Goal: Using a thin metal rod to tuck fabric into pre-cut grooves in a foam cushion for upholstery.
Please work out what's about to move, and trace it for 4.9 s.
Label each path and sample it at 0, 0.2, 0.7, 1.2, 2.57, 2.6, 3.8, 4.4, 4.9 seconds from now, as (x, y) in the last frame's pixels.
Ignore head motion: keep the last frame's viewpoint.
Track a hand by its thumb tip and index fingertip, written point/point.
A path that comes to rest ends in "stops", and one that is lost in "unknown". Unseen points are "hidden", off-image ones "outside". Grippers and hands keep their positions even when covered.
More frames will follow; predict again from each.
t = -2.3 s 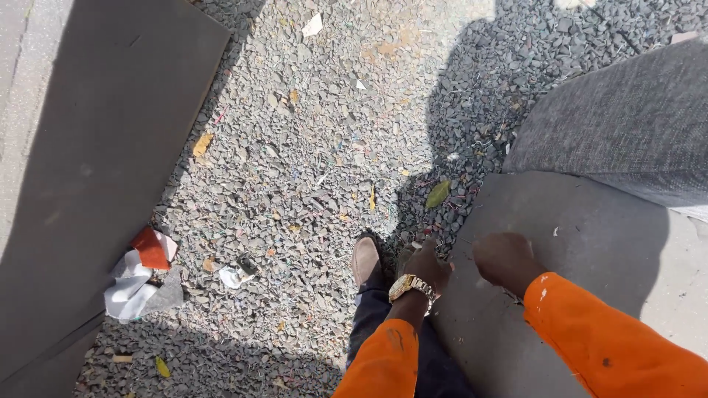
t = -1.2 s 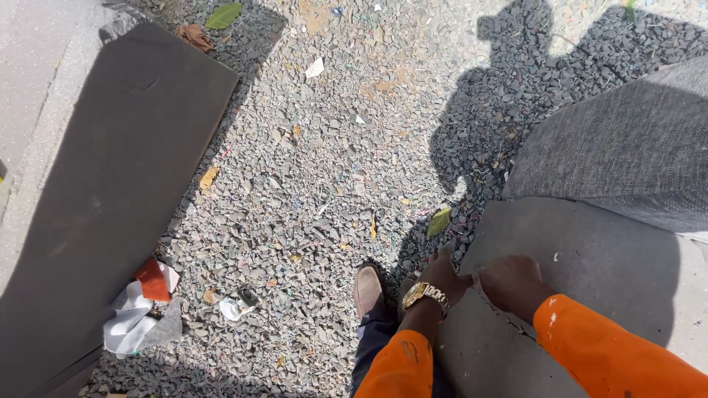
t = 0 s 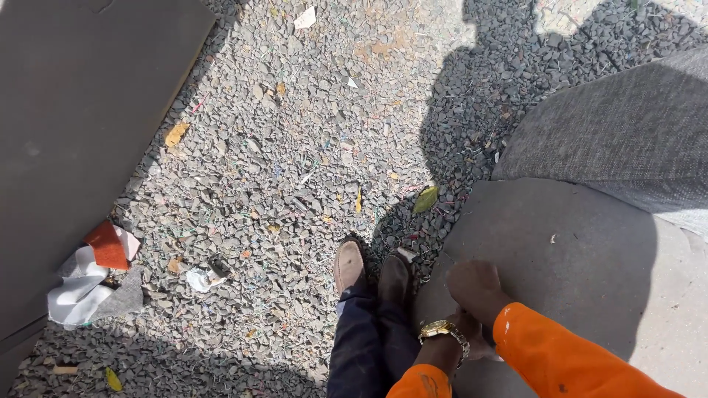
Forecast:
left hand: (506, 357)/(479, 302) (503, 359)/(479, 305) (500, 363)/(476, 311) (502, 368)/(470, 312) (509, 382)/(480, 324) (509, 381)/(480, 324) (511, 378)/(469, 314) (511, 376)/(470, 316) (521, 379)/(490, 302)
right hand: (465, 280)/(462, 288) (462, 285)/(457, 294) (461, 281)/(456, 287) (464, 284)/(462, 288) (469, 323)/(478, 316) (468, 319)/(474, 315) (488, 316)/(497, 321) (536, 320)/(518, 311) unknown

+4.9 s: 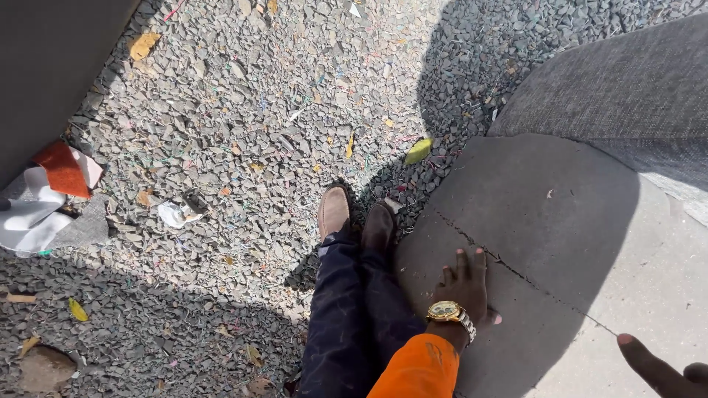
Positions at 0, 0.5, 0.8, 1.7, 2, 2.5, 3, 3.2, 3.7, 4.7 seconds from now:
thin metal rod: hidden hidden hidden (470, 241) (499, 277) (487, 250) (472, 240) (467, 239) hidden hidden
left hand: (497, 320)/(476, 251) (496, 311)/(471, 267) (487, 296)/(467, 253) (413, 293)/(408, 280) (410, 273)/(404, 262) (436, 311)/(432, 290) (383, 276)/(377, 257) (385, 274)/(379, 256) (380, 277)/(374, 261) (399, 276)/(395, 260)

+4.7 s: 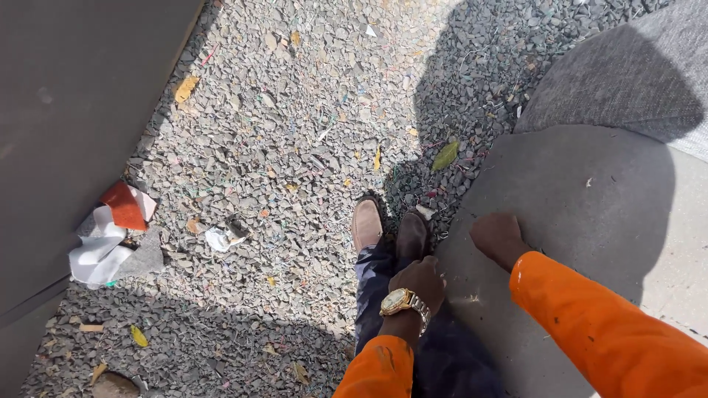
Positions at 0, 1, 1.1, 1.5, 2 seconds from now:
thin metal rod: hidden (569, 286) (581, 275) (582, 285) (622, 300)
left hand: (439, 275)/(433, 260) (470, 281)/(463, 260) (475, 287)/(467, 266) (488, 294)/(477, 265) (474, 285)/(465, 267)
right hand: (484, 233)/(490, 245) (668, 357)/(603, 303) outside/(632, 300) (696, 359)/(633, 312) outside

